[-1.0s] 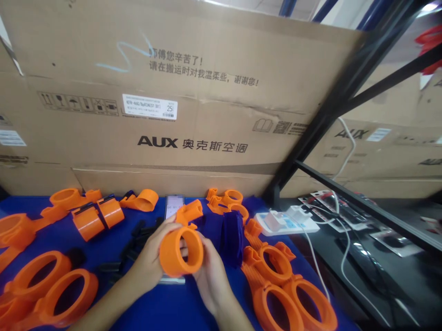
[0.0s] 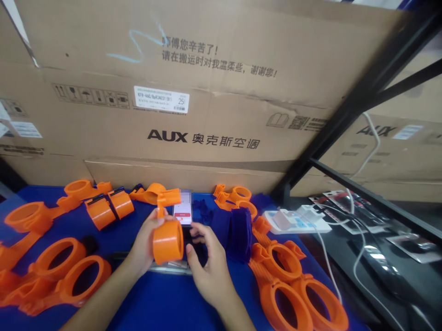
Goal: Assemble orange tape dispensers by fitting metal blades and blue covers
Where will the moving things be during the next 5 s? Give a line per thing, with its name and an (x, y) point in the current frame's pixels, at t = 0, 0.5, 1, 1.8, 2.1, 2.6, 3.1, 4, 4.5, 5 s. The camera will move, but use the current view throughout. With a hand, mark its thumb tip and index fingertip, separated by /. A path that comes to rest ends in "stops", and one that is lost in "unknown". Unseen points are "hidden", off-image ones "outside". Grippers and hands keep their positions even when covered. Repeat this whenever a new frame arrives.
orange tape dispenser body: (168, 234) (160, 229) (159, 249) (160, 251) (160, 250) (156, 249) (157, 249) (159, 250) (171, 277) (165, 281)
metal blade: hidden hidden hidden hidden hidden hidden (182, 247) (193, 237) (206, 228) (202, 231)
left hand: (166, 218)/(168, 212) (155, 210)/(158, 207) (160, 208)/(163, 224) (162, 208)/(164, 225) (162, 209)/(164, 226) (159, 207)/(162, 223) (160, 207)/(164, 224) (164, 209)/(165, 222) (186, 231)/(188, 231) (186, 232)/(185, 240)
right hand: (188, 244)/(189, 224) (177, 262)/(176, 266) (177, 266)/(175, 270) (182, 263)/(177, 268) (181, 260)/(174, 262) (186, 252)/(178, 253) (186, 249)/(174, 235) (195, 237)/(192, 237) (206, 229)/(206, 226) (201, 233)/(198, 229)

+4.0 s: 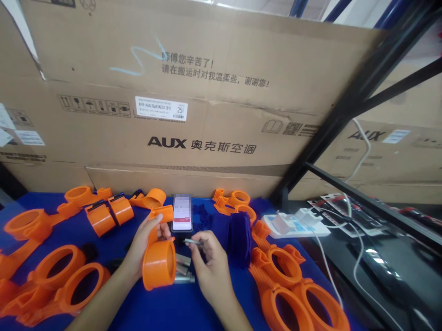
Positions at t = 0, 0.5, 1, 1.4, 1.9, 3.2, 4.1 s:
orange tape dispenser body: (159, 256) (172, 283) (165, 287) (168, 281) (162, 280) (165, 283) (165, 278)
metal blade: (193, 242) (206, 233) (202, 236) (189, 224) (175, 221) (178, 229) (174, 226)
left hand: (164, 215)/(165, 228) (186, 236)/(188, 236) (185, 237)/(185, 245) (180, 228)/(180, 235) (176, 227)/(175, 232) (179, 229)/(180, 233) (175, 226)/(173, 234)
right hand: (194, 242)/(192, 242) (205, 234)/(205, 231) (201, 238)/(198, 234) (205, 234)/(200, 225) (193, 244)/(184, 229) (198, 245)/(192, 228) (199, 247)/(196, 240)

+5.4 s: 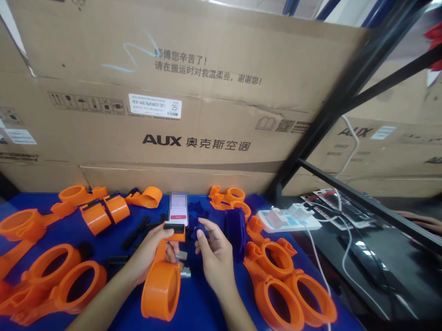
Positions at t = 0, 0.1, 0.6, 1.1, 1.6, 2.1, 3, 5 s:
orange tape dispenser body: (162, 280) (163, 282) (164, 284) (172, 285) (173, 284) (172, 287) (173, 288) hidden
small blue plastic clip: (200, 228) (199, 230) (193, 234) (190, 235) (186, 235) (185, 236) (187, 238) hidden
left hand: (174, 228)/(177, 236) (175, 230)/(179, 236) (175, 230)/(178, 237) (179, 235)/(181, 235) (180, 236)/(178, 236) (180, 236)/(179, 238) (183, 249)/(185, 232) unknown
right hand: (197, 231)/(199, 221) (199, 231)/(203, 219) (193, 235)/(195, 232) (191, 240)/(189, 233) (189, 243)/(186, 231) (190, 243)/(186, 242) (193, 238)/(189, 238) (215, 241)/(209, 238)

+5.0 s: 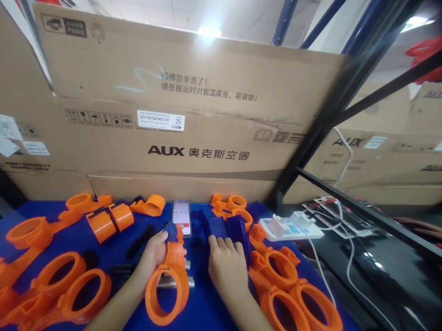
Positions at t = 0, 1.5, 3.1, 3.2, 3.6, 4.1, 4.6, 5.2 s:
orange tape dispenser body: hidden (168, 279) hidden hidden (173, 275) (179, 263) (177, 260) (164, 246)
small blue plastic clip: hidden (170, 231) hidden hidden (160, 228) hidden hidden hidden
translucent blue cover: hidden hidden (195, 228) (193, 235) (180, 243) (180, 236) (179, 240) (177, 253)
right hand: (218, 249)/(212, 246) (216, 233)/(218, 239) (212, 233)/(214, 222) (208, 234)/(212, 219) (186, 256)/(189, 229) (189, 250)/(192, 250) (188, 257)/(188, 248) (178, 275)/(182, 243)

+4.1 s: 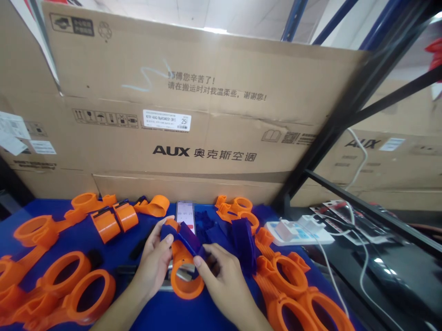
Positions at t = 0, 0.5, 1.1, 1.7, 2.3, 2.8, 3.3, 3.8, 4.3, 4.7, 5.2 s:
orange tape dispenser body: (184, 267) (182, 264) (169, 249) (166, 241) (167, 241) (188, 259) (133, 223) (122, 239) (116, 242) stops
orange tape dispenser body: (82, 300) (82, 300) (82, 300) (82, 300) (82, 300) (82, 300) (82, 300) (82, 300) (86, 309) (120, 307) (145, 305)
metal blade: hidden hidden hidden hidden hidden (178, 220) (155, 210) hidden hidden hidden hidden
translucent blue cover: (185, 239) (185, 244) (183, 257) (183, 252) (185, 253) (194, 232) (145, 208) hidden hidden hidden hidden
left hand: (172, 232)/(169, 214) (169, 235)/(166, 213) (153, 247)/(162, 216) (176, 239)/(164, 221) (174, 240)/(164, 220) (195, 272)/(168, 217) (130, 240)/(141, 210) (121, 230)/(129, 214) outside/(104, 296) outside/(141, 309) (125, 301)/(142, 274)
right hand: (195, 254)/(197, 254) (194, 261)/(194, 252) (184, 279)/(187, 247) (182, 265)/(191, 234) (181, 266)/(197, 232) (208, 251)/(192, 236) (228, 241)/(208, 237) (217, 243)/(203, 246) (203, 259)/(189, 265) (196, 265)/(186, 276) outside/(154, 287)

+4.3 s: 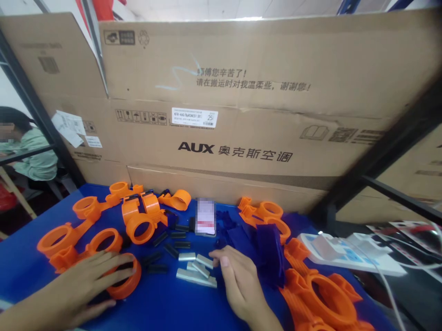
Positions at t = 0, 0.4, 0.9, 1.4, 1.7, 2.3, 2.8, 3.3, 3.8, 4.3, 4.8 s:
orange tape dispenser body: (119, 277) (144, 282) (165, 286) (164, 288) (164, 289) (188, 253) (174, 230) (178, 240) (186, 264) (182, 255) (185, 257)
left hand: (108, 294)/(133, 270) (135, 304)/(161, 289) (149, 278)/(164, 258) (143, 232)/(143, 218) (146, 229)/(146, 215) (166, 242)/(169, 217) (175, 205)/(182, 216) (180, 215)/(184, 224) (191, 230)/(191, 235) (186, 225)/(186, 230) (188, 228)/(187, 233)
right hand: (223, 256)/(209, 260) (215, 260)/(205, 269) outside/(174, 273) (177, 321)/(174, 280) (177, 319)/(180, 289) (209, 272)/(202, 268) (203, 262)/(201, 255) (212, 265)/(198, 256) (216, 248)/(210, 246) (216, 289)/(219, 271) (215, 283)/(218, 280)

